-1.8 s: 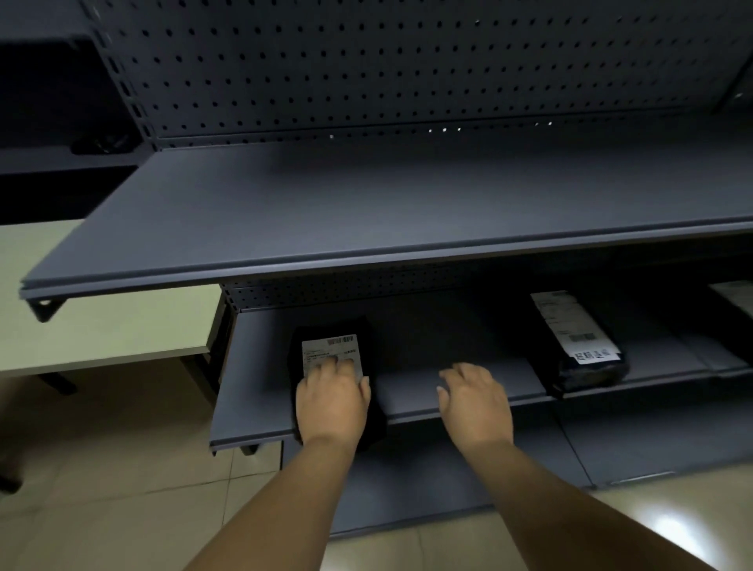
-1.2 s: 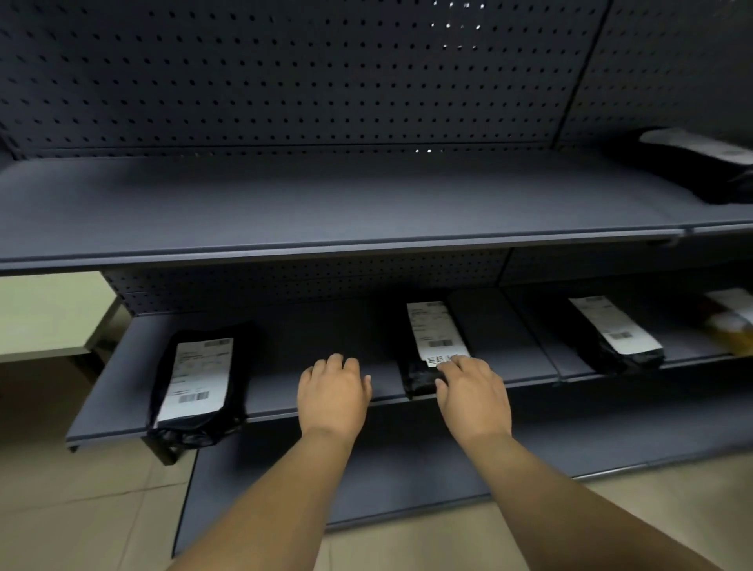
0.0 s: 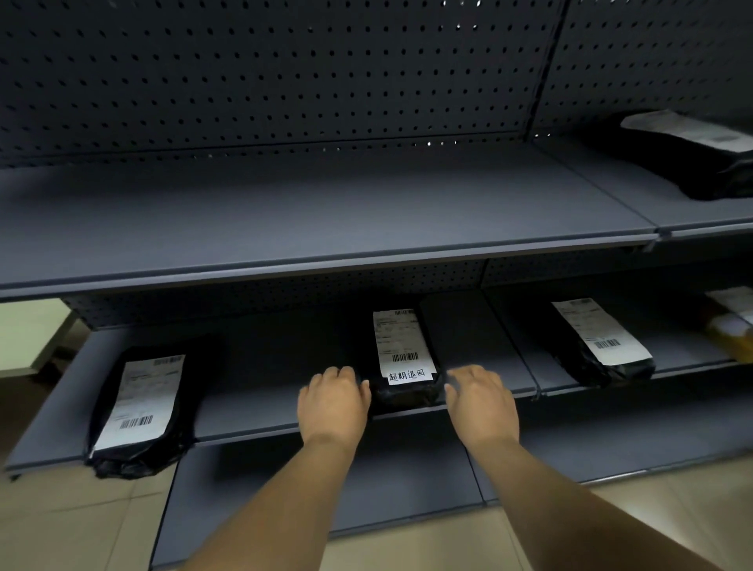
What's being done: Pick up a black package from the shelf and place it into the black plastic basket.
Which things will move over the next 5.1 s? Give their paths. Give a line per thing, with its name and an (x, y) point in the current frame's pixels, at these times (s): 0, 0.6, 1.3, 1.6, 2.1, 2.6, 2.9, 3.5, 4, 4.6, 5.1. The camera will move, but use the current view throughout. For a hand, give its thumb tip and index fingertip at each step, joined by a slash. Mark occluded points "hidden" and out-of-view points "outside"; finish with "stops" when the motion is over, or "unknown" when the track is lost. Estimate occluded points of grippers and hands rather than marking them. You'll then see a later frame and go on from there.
black package with handwritten sticker: (401, 353) (401, 353) (403, 353) (403, 356) (397, 353) (399, 367) (422, 374) (611, 412) outside outside outside
left hand: (363, 373)/(351, 369) (361, 363)/(361, 385) (366, 357)/(364, 366) (369, 361)/(365, 364) (363, 373)/(356, 363) (360, 397)/(356, 375) (378, 400)/(374, 377) (552, 399)/(553, 395) outside outside outside
right hand: (448, 378)/(450, 365) (442, 366)/(450, 363) (429, 352)/(415, 365) (430, 354)/(413, 365) (428, 351)/(414, 361) (420, 372)/(412, 380) (439, 381)/(430, 388) (632, 428)/(616, 437) outside outside outside

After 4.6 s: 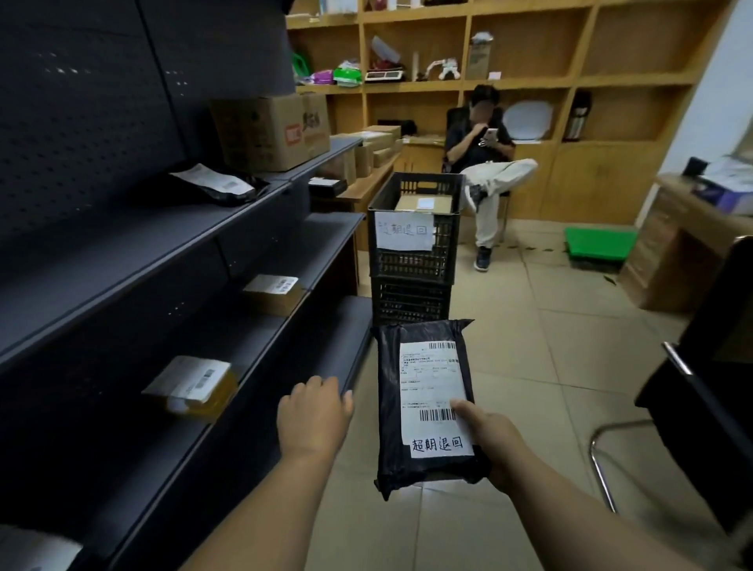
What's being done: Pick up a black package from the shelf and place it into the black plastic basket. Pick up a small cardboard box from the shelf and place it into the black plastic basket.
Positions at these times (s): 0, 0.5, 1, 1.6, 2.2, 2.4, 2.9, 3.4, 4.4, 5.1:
black package with handwritten sticker: (428, 403) (436, 312) (418, 243) (431, 186) (431, 183) (429, 182) (419, 187) (417, 196) (416, 190) (419, 187)
left hand: (347, 385)/(334, 387) (376, 296)/(367, 302) (376, 235)/(369, 240) (396, 183)/(388, 190) (405, 178)/(403, 186) (409, 178)/(408, 187) (403, 186)/(405, 190) (400, 193)/(402, 198) (402, 185)/(401, 190) (393, 181)/(386, 186)
right hand: (446, 403)/(443, 426) (449, 313)/(446, 327) (430, 243)/(427, 254) (439, 186)/(437, 195) (438, 182)/(437, 192) (435, 181)/(435, 190) (425, 186)/(423, 192) (422, 194)/(422, 204) (429, 187)/(431, 195) (418, 182)/(419, 184)

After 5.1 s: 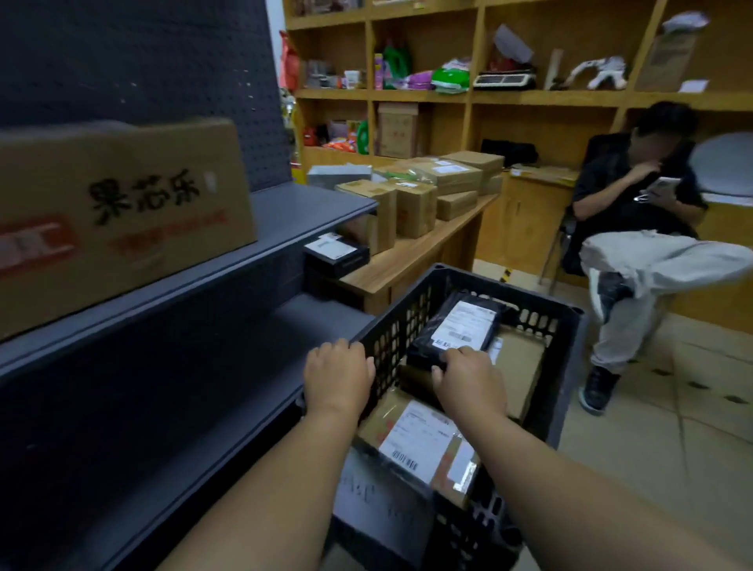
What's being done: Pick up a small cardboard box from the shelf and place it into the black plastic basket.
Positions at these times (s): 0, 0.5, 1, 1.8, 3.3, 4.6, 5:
left hand: (368, 351)/(352, 352) (117, 474)/(105, 489) outside unknown
right hand: (437, 359)/(443, 356) (241, 426)/(256, 424) outside unknown

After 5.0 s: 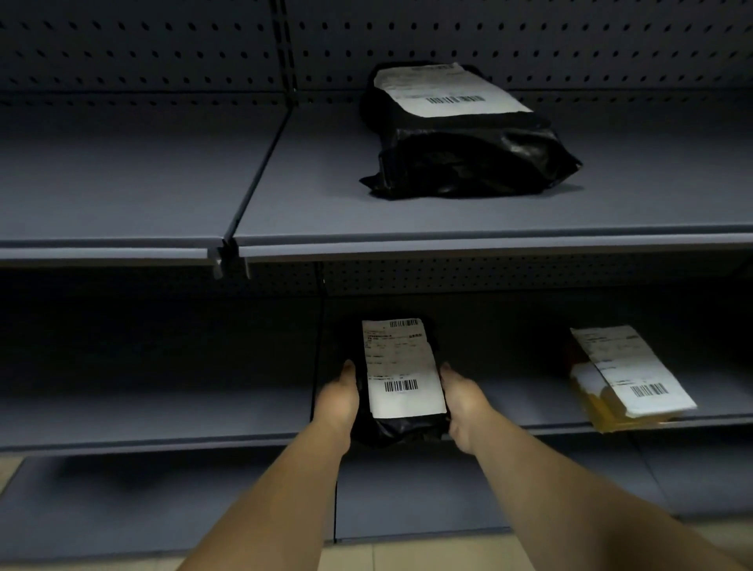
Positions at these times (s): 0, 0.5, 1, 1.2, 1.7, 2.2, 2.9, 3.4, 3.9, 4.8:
black plastic package with white shipping label: (400, 376) (394, 378) (407, 401) (415, 399) (424, 389) (421, 377) (409, 382) stops
left hand: (349, 358)/(358, 377) (353, 373)/(346, 367) (361, 405)/(352, 389) (368, 403)/(361, 387) (378, 386)/(374, 378) (376, 374)/(368, 372) (362, 382)/(358, 383) (372, 381)/(359, 381) (433, 402)/(412, 386) (681, 423)/(639, 412)
right hand: (439, 361)/(416, 381) (427, 382)/(417, 388) (439, 410)/(434, 402) (446, 409)/(445, 394) (451, 392)/(449, 384) (446, 371)/(449, 368) (439, 380)/(430, 391) (462, 378)/(463, 372) (507, 409)/(507, 387) outside

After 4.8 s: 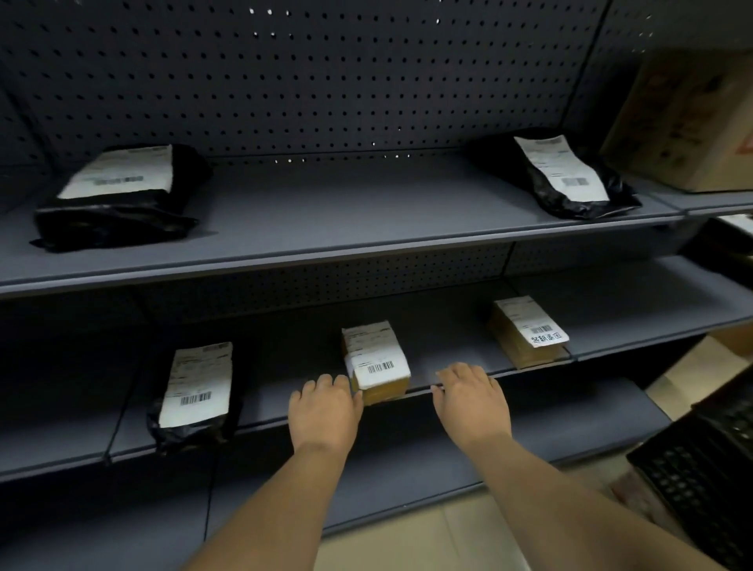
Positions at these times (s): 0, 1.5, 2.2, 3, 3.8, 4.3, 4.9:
left hand: (357, 384)/(342, 383) (336, 361)/(338, 387) (341, 348)/(343, 363) (343, 359)/(343, 356) (344, 355)/(344, 368) stops
right hand: (434, 380)/(435, 368) (405, 360)/(403, 376) (390, 344)/(383, 362) (391, 359)/(387, 356) (387, 352)/(391, 367) stops

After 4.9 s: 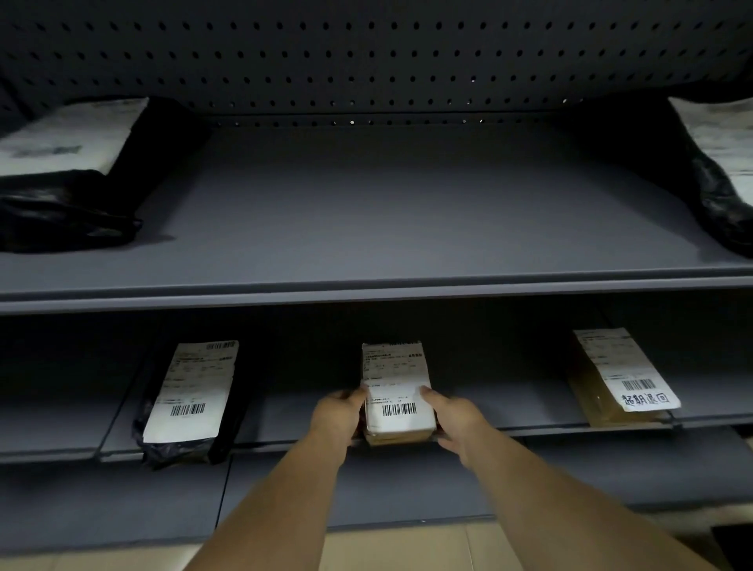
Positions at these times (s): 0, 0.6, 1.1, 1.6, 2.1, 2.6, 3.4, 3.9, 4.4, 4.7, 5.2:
small cardboard box with handwritten sticker: (621, 377) (621, 377) (621, 377) (621, 377) (621, 377) (621, 377) (617, 376) (652, 378) (705, 398) (738, 401) outside
left hand: (366, 384)/(361, 394) (414, 375)/(395, 370) (522, 373)/(496, 368) (628, 393)/(593, 390) (636, 404)/(601, 409) (596, 383)/(568, 409) (588, 365)/(578, 382) (621, 376)/(608, 380) (666, 396)/(658, 397) (695, 393)/(682, 399) (730, 380)/(692, 364)
right hand: (419, 387)/(423, 400) (457, 384)/(453, 371) (569, 384)/(559, 366) (703, 401)/(679, 382) (727, 402)/(709, 386) (684, 393)/(681, 398) (650, 367)/(625, 388) (680, 387)/(657, 395) (733, 411)/(712, 413) outside/(739, 418) outside

